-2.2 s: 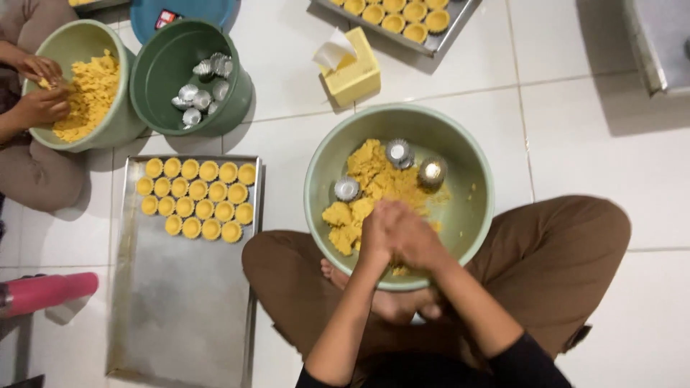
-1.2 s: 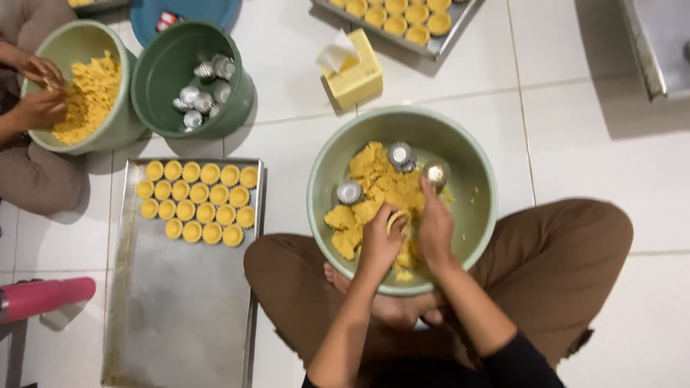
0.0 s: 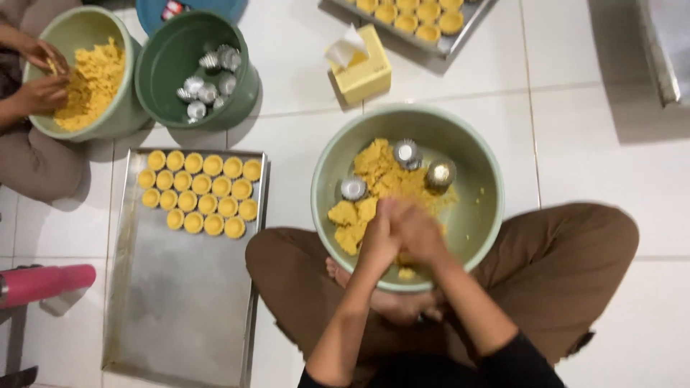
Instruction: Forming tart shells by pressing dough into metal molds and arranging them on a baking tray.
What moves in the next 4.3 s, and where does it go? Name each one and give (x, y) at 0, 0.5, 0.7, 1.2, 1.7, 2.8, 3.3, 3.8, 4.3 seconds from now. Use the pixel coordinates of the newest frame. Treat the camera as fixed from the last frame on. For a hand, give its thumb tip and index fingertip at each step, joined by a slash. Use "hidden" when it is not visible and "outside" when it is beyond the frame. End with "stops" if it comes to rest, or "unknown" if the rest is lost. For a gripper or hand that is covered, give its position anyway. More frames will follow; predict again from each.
left hand: (397, 216)/(401, 212) (397, 216)/(403, 206) (395, 213)/(397, 203) (381, 220)/(385, 204) (389, 220)/(389, 206) (387, 221)/(391, 209) (386, 222)/(387, 211) stops
right hand: (398, 239)/(391, 217) (405, 209)/(405, 186) (406, 188)/(407, 189) (395, 216)/(396, 205) (401, 218)/(401, 212) (399, 219)/(404, 208) (398, 222)/(401, 211) (399, 222)/(400, 208) (397, 226)/(402, 204)

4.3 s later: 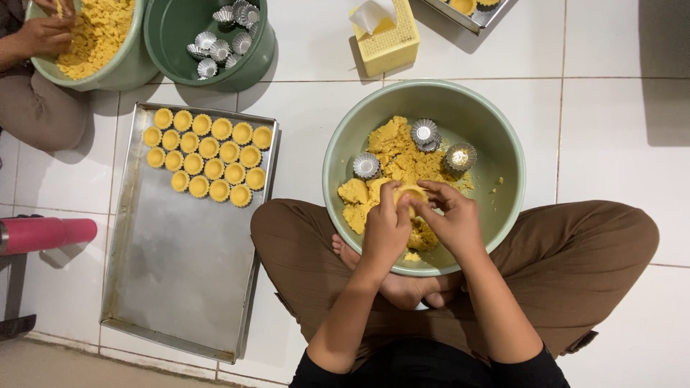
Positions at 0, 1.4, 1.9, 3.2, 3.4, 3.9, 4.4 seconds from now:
fluted metal tart mold lined with dough: (411, 198) (407, 211) (412, 209) (408, 211) (411, 218) (417, 213) (410, 209)
left hand: (405, 198)/(401, 189) (407, 205)/(409, 195) (417, 203)/(418, 190) (414, 207)/(415, 196) (414, 209)/(418, 198) (421, 207)/(420, 196) (419, 204)/(415, 192)
right hand: (414, 204)/(421, 181) (422, 202)/(419, 194) (427, 201)/(430, 195) (422, 207)/(423, 199) (427, 204)/(424, 201) (431, 203)/(428, 198) (432, 202)/(431, 197)

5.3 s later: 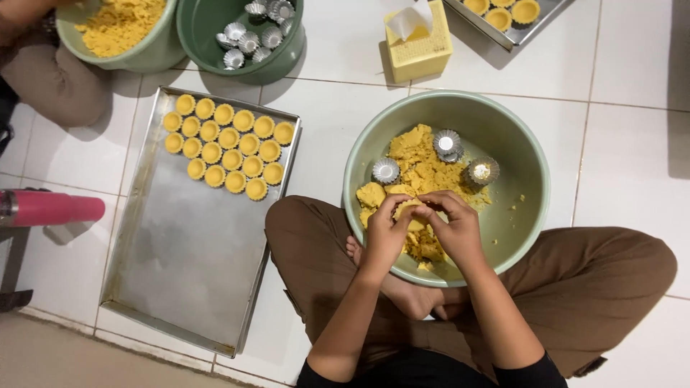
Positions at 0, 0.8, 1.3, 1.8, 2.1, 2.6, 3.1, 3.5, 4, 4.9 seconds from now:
fluted metal tart mold lined with dough: (410, 212) (420, 218) (420, 223) (428, 221) (431, 224) (447, 216) (202, 215) (174, 176) (178, 162) (178, 162)
left hand: (413, 208)/(412, 200) (427, 213)/(426, 202) (421, 220)/(420, 209) (417, 203)/(437, 204) (413, 205)/(436, 209) (474, 228)/(447, 218) (178, 209)/(198, 207) (157, 171)/(182, 179) (363, 129)/(359, 116) (447, 143)/(448, 133)
right hand: (423, 205)/(421, 197) (435, 208)/(433, 202) (456, 188)/(434, 196) (446, 219)/(445, 200) (438, 215)/(440, 205) (458, 177)/(435, 166) (414, 244)/(430, 209) (433, 246)/(440, 216) (413, 226)/(424, 217) (446, 273)/(450, 273)

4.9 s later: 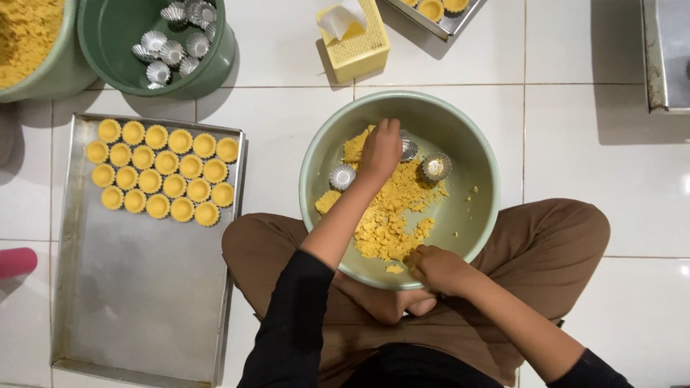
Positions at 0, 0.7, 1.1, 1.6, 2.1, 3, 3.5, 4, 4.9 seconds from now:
fluted metal tart mold: (403, 145) (387, 185) (380, 190) (371, 197) (392, 201) (386, 210) stops
lump of yellow dough: hidden hidden hidden (373, 193) (394, 195) (387, 203) stops
left hand: (395, 141)/(394, 132) (373, 171)/(381, 169) (376, 183)/(386, 185) (343, 167)/(371, 186) (391, 194)/(378, 198) (387, 206)/(381, 198) (385, 205)/(379, 209) (382, 211)/(381, 203) (388, 205)/(381, 205)
right hand: (408, 272)/(412, 270) (413, 251)/(430, 260) (372, 194)/(377, 197) (402, 192)/(394, 182) (396, 202)/(403, 192) (395, 211)/(398, 201) (392, 213)/(392, 204) (393, 210)/(390, 203) (391, 209)/(389, 212)

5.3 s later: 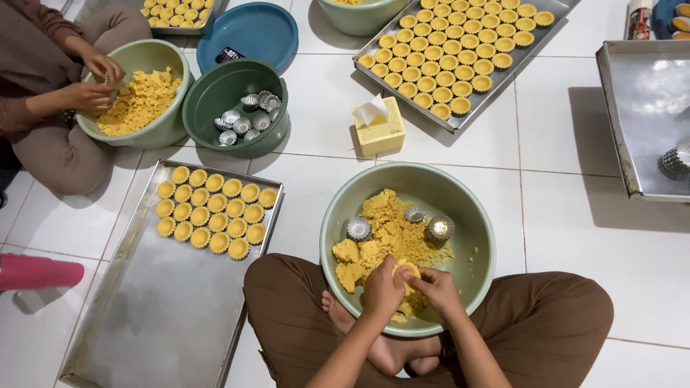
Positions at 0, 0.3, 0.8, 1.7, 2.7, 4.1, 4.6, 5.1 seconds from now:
right hand: (412, 279)/(410, 280) (414, 277)/(413, 275) (411, 271)/(411, 275) (409, 271)/(414, 279) (407, 268)/(410, 270) (410, 275)/(426, 251) stops

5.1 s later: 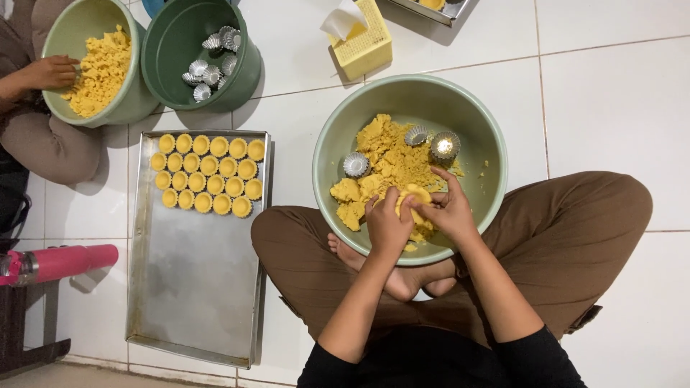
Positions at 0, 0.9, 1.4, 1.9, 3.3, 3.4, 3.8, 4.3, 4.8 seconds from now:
left hand: (412, 198)/(402, 200) (413, 198)/(404, 198) (399, 203)/(395, 196) (402, 198)/(398, 190) (406, 200)/(409, 184) (404, 204)/(404, 184) (396, 193)/(402, 177) (402, 195)/(408, 181) (408, 193)/(414, 181)
right hand: (417, 203)/(433, 171) (417, 204)/(429, 178) (388, 221)/(384, 197) (390, 206)/(393, 189) (426, 190)/(416, 166) (408, 202)/(402, 170) (424, 193)/(429, 172) (415, 193)/(410, 178) (429, 185)/(423, 166)

